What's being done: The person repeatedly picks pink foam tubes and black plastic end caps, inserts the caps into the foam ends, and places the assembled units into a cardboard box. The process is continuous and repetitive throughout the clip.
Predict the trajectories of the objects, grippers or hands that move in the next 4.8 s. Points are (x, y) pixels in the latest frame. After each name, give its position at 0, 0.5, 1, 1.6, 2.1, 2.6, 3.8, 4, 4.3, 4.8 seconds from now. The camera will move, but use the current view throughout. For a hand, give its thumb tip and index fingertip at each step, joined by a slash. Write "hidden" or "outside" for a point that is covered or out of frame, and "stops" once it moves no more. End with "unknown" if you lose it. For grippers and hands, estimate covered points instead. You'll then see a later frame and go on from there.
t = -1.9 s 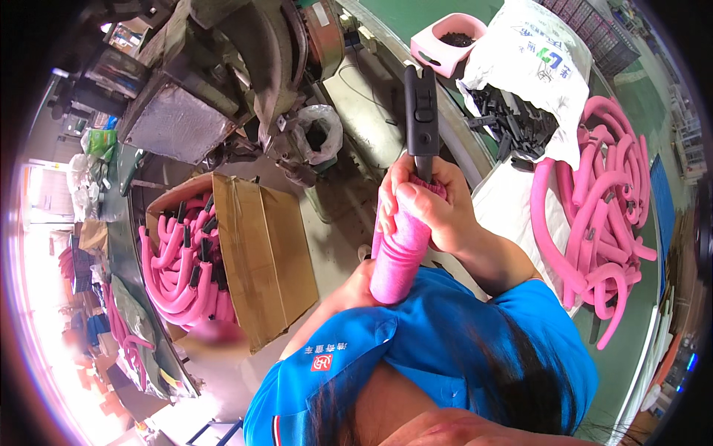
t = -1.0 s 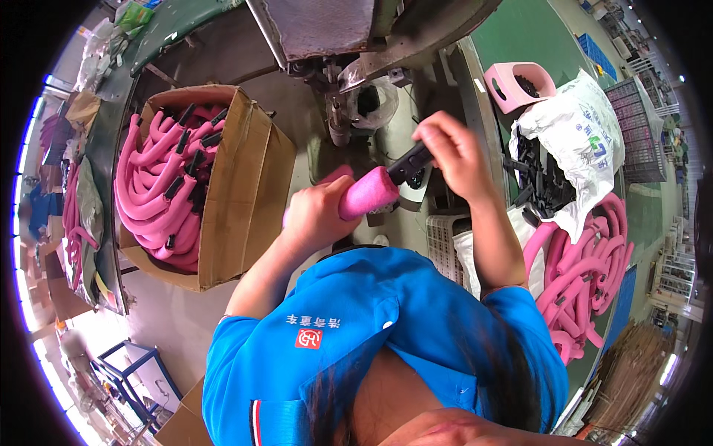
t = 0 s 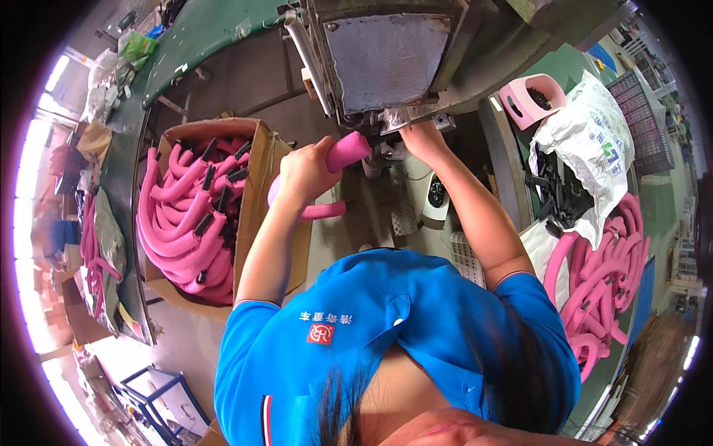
pink foam tube: (306, 173) (299, 167) (310, 170) (318, 173) (319, 177) (305, 205) (353, 267) (296, 250) (136, 255) (156, 243)
black plastic end cap: (387, 137) (388, 138) (393, 136) (396, 140) (398, 147) (379, 174) (420, 271) (364, 233) (219, 219) (209, 176)
left hand: (335, 165)/(332, 148) (335, 162)/(332, 148) (338, 171)/(342, 154) (339, 175)/(343, 159) (341, 184)/(343, 161) (324, 212)/(318, 195) (379, 274)/(376, 264) (326, 252)/(322, 237) (188, 238)/(177, 229) (195, 219)/(185, 206)
right hand: (393, 117)/(390, 105) (398, 122)/(403, 114) (392, 119)/(394, 127) (401, 119)/(406, 107) (396, 131)/(397, 129) (382, 134)/(383, 138) (405, 219)/(396, 246) (432, 205)/(418, 216) (445, 215)/(438, 230) (466, 228)/(459, 241)

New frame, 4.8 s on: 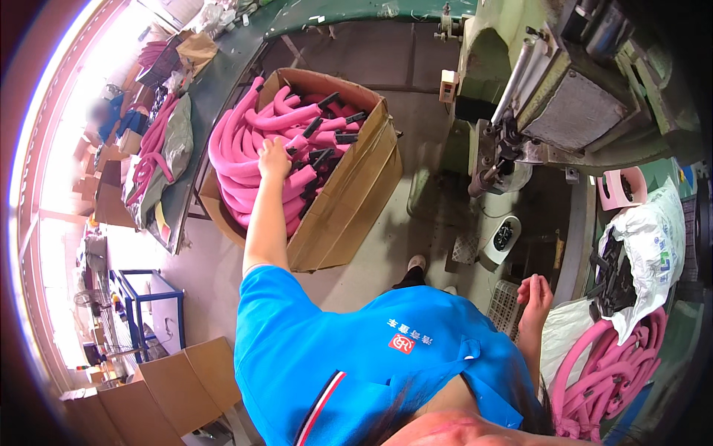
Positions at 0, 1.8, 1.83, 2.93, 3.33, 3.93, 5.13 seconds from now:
pink foam tube: (561, 377) (561, 377) (561, 377) (550, 292) (546, 295) (502, 282) (437, 183)
black plastic end cap: (595, 310) (595, 310) (595, 310) (595, 310) (587, 300) (591, 300) (493, 161)
left hand: (281, 161)/(277, 144) (311, 183)/(307, 152) (321, 185)/(319, 153) (599, 265)/(601, 231) (529, 304)/(541, 275) (498, 293)/(510, 272) (442, 193)/(441, 168)
right hand: (535, 274)/(524, 284) (437, 256)/(439, 254) (448, 269)/(450, 268) (513, 333)/(517, 324) (584, 303)/(588, 297) (600, 297)/(591, 293) (503, 152)/(505, 137)

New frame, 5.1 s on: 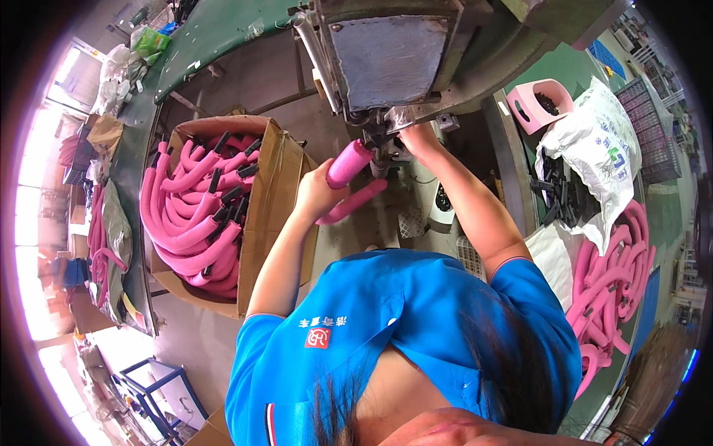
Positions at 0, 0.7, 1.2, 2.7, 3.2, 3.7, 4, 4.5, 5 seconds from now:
pink foam tube: (334, 182) (332, 182) (330, 179) (334, 254) (392, 287) (432, 262) (463, 254) (481, 264) (478, 273)
black plastic end cap: (384, 136) (393, 137) (387, 132) (396, 217) (461, 289) (282, 194) hidden hidden hidden
left hand: (346, 188)/(337, 164) (345, 189)/(340, 171) (342, 183)/(335, 167) (345, 259)/(333, 245) (385, 295)/(384, 278) (296, 238)/(294, 224) (427, 228)/(415, 172) (491, 275)/(497, 219) (455, 284)/(464, 229)
right hand: (395, 122)/(394, 107) (398, 116)/(401, 121) (406, 117)/(409, 119) (408, 143)/(393, 155) (419, 251)/(412, 277) (487, 225)/(465, 204) (420, 290)/(421, 275) (407, 288)/(404, 266) (503, 268)/(519, 225)

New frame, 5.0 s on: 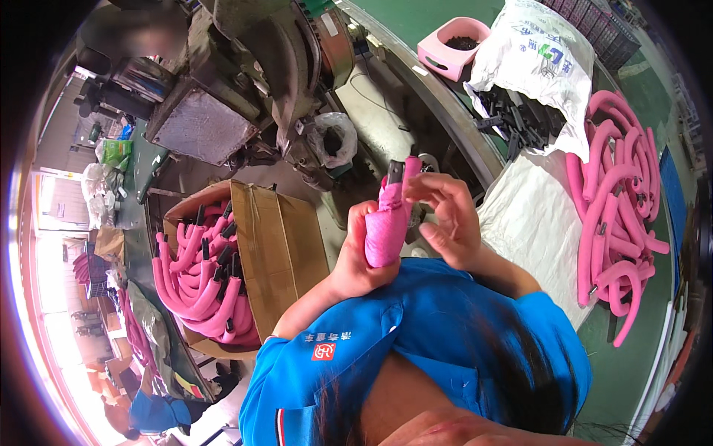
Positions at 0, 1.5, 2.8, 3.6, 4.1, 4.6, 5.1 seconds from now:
pink foam tube: (382, 245) (388, 240) (374, 285) (301, 204) (303, 203) (316, 199) (312, 196)
black plastic end cap: hidden hidden (422, 237) (315, 153) (317, 152) (327, 153) (328, 145)
left hand: (399, 261)/(380, 207) (407, 249)/(379, 193) (402, 301)/(399, 258) (306, 207)/(289, 174) (307, 211)/(298, 174) (308, 209)/(300, 172) (303, 207)/(295, 168)
right hand: (422, 229)/(423, 178) (384, 224)/(391, 219) (418, 225)/(410, 233) (297, 121)/(299, 124) (311, 122)/(313, 122) (333, 139)/(336, 133) (340, 130)/(343, 121)

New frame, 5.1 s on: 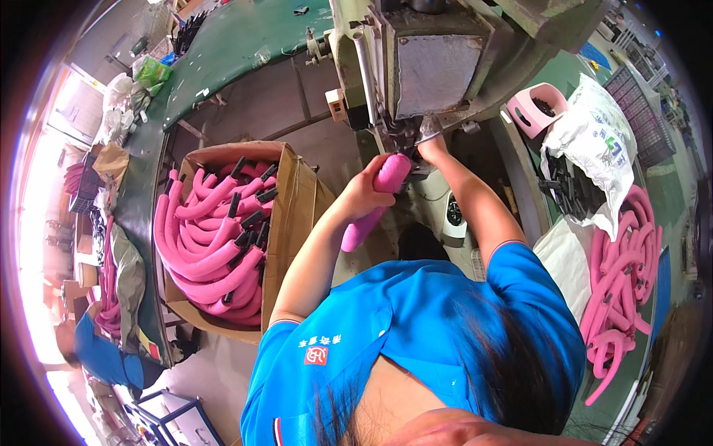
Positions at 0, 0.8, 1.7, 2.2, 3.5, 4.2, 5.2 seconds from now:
pink foam tube: (379, 192) (347, 277) (180, 297) (185, 303) hidden hidden hidden
black plastic end cap: (413, 149) (374, 231) (167, 243) (197, 245) hidden hidden hidden
pink foam tube: (598, 290) (598, 290) (598, 290) (598, 290) (611, 268) (474, 245) (442, 264)
left hand: (392, 201)/(393, 159) (362, 287)/(359, 250) (192, 288)/(154, 281) (211, 273)/(190, 265) (472, 248)/(490, 231) (477, 260)/(472, 234) (442, 269)/(444, 247)
right hand: (416, 139)/(421, 132) (415, 171)/(414, 169) (404, 135)/(405, 132) (411, 150)/(407, 151) (594, 265)/(597, 264) (541, 180)/(542, 181) (499, 245)/(500, 219)

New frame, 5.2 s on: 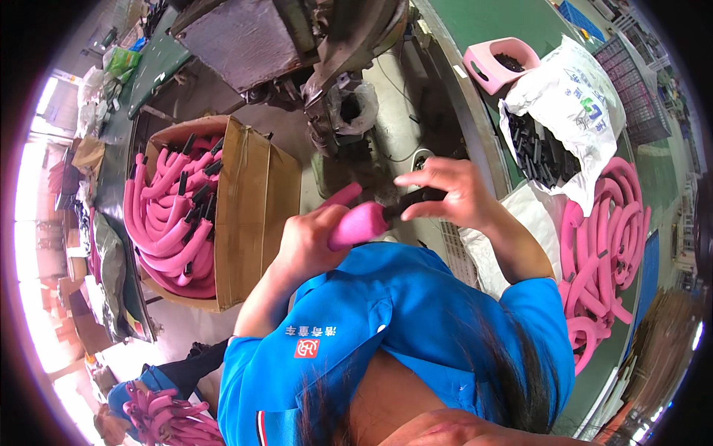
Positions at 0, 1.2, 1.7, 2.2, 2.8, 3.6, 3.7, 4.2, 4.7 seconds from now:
pink foam tube: (334, 232) (254, 150) (262, 154) (265, 152) (236, 210) (249, 222) (254, 221) (262, 228) (262, 228)
black plastic end cap: (423, 197) (334, 116) (351, 113) (352, 117) (301, 163) (305, 174) (309, 174) (299, 184) (301, 183)
left hand: (349, 237)/(347, 213) (297, 164)/(292, 149) (297, 161)/(293, 143) (296, 161)/(292, 146) (267, 216)/(261, 202) (279, 228)/(271, 217) (280, 228)/(273, 217) (272, 236)/(269, 221) (273, 235)/(269, 219)
right hand: (404, 212)/(402, 182) (330, 90)/(334, 91) (346, 99)/(353, 96) (359, 99)/(359, 87) (361, 94)/(363, 97) (361, 100)/(364, 99) (360, 100)/(362, 98) (346, 111)/(349, 112) (344, 100)/(346, 103)

